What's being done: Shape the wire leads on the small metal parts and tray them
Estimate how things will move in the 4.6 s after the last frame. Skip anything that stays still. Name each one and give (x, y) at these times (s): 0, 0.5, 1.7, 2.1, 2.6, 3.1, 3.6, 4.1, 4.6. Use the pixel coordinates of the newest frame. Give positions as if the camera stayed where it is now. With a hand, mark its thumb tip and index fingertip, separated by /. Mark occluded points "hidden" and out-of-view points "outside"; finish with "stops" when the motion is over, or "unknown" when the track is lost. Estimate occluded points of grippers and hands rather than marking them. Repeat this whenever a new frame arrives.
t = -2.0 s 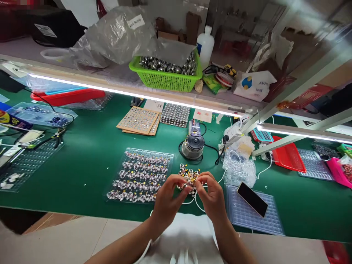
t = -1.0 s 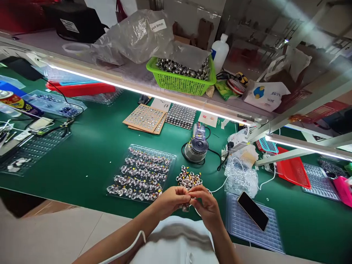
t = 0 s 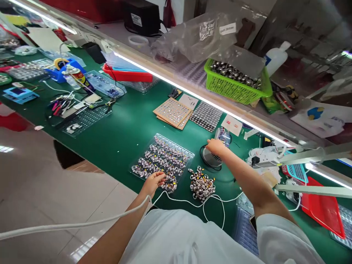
small wired metal part: hidden hidden (204, 190) (212, 195) (217, 197) (219, 195) (221, 193) (224, 194) (224, 193)
left hand: (167, 174)/(164, 175) (167, 182)/(167, 180) (201, 187)/(199, 187) (209, 198)/(207, 196) (211, 211)/(214, 203) (218, 204)/(221, 198) (216, 191)/(214, 186) (225, 197)/(223, 191) (224, 196)/(224, 191)
right hand: (206, 150)/(206, 146) (205, 168)/(202, 170) (215, 195)/(212, 183) (218, 198)/(219, 189) (222, 198)/(224, 191) (218, 200)/(221, 191) (226, 202)/(229, 192) (226, 199)/(225, 197) (227, 197)/(225, 196)

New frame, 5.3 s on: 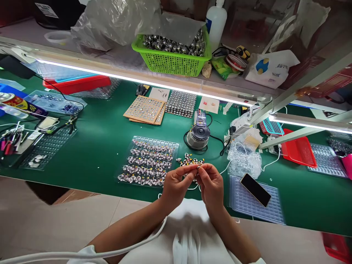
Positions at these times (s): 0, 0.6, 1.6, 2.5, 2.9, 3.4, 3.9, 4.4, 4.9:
small wired metal part: (198, 168) (196, 170) (190, 174) (191, 174) (192, 176) (184, 192) hidden hidden hidden
left hand: (196, 172)/(198, 167) (195, 176)/(197, 170) (189, 172)/(183, 170) (189, 174)/(189, 174) (190, 175)/(190, 177) (187, 188)/(186, 186) (144, 157)/(146, 158) (150, 166)/(152, 164) (178, 176)/(180, 170)
right hand: (201, 168)/(201, 169) (198, 169)/(199, 170) (195, 176)/(195, 171) (194, 176)/(191, 175) (194, 178)/(191, 176) (187, 186)/(187, 179) (166, 174)/(166, 173) (160, 179)/(160, 176) (182, 175)/(182, 173)

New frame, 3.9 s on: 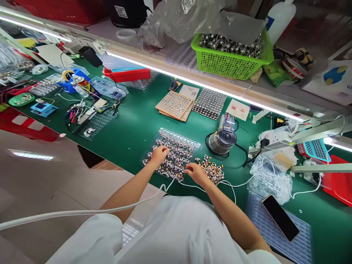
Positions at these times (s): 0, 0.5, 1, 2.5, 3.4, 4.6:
small wired metal part: hidden hidden (209, 178) (215, 183) (213, 178) (196, 158)
left hand: (169, 150)/(170, 151) (173, 159)/(174, 158) (206, 179)/(207, 172) (215, 184)/(216, 184) (211, 177)/(213, 177) (198, 162)/(197, 160)
right hand: (185, 171)/(185, 170) (178, 174)/(179, 171) (209, 178)/(208, 176) (216, 184)/(214, 184) (213, 175)/(210, 177) (219, 133)/(216, 136)

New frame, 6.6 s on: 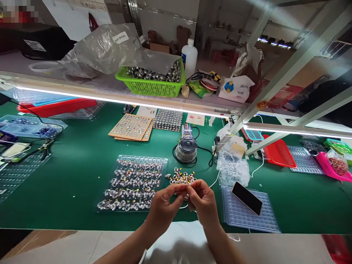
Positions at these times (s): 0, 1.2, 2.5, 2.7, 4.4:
small wired metal part: (187, 193) (181, 186) (166, 193) (171, 188) hidden
pile of wired metal parts: (182, 178) (182, 178) (182, 178) (182, 178) (184, 186)
left hand: (186, 194)/(189, 188) (178, 186)/(176, 189) (166, 194)/(169, 195) (141, 186)/(144, 186) unknown
right hand: (189, 186)/(191, 190) (187, 182)/(186, 184) (167, 195)/(169, 185) (167, 185)/(170, 181) (182, 173)/(180, 174)

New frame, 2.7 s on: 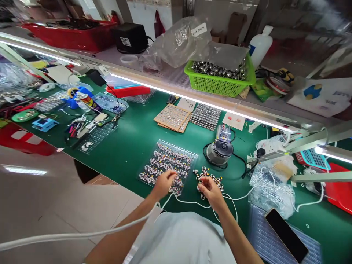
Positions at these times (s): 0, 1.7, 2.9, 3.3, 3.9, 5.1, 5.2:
pile of wired metal parts: (210, 180) (210, 188) (168, 164) (163, 165) hidden hidden hidden
right hand: (200, 183)/(201, 180) (211, 175)/(208, 175) (172, 155)/(174, 153) (163, 155)/(164, 150) (170, 181)/(166, 181) (212, 197)/(209, 186) (212, 199)/(210, 189)

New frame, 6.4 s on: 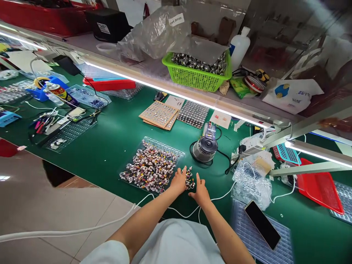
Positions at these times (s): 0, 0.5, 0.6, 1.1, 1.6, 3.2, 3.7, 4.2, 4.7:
clear plastic tray of metal parts: (152, 166) (152, 166) (152, 166) (152, 166) (152, 166) (154, 169) (161, 173) (167, 178) (149, 159)
small handful of wired metal parts: (189, 180) (187, 179) (185, 182) (160, 158) hidden hidden hidden hidden hidden
left hand: (185, 189)/(186, 170) (188, 184)/(188, 175) (188, 188)/(189, 178) (162, 165)/(164, 151) (163, 164)/(166, 158) (131, 158)/(130, 156) (139, 163)/(139, 161) (146, 165)/(146, 164) (122, 152)/(123, 152)
right hand: (191, 193)/(196, 174) (189, 184)/(187, 175) (188, 186)/(185, 178) (171, 165)/(168, 155) (185, 193)/(179, 189) unknown

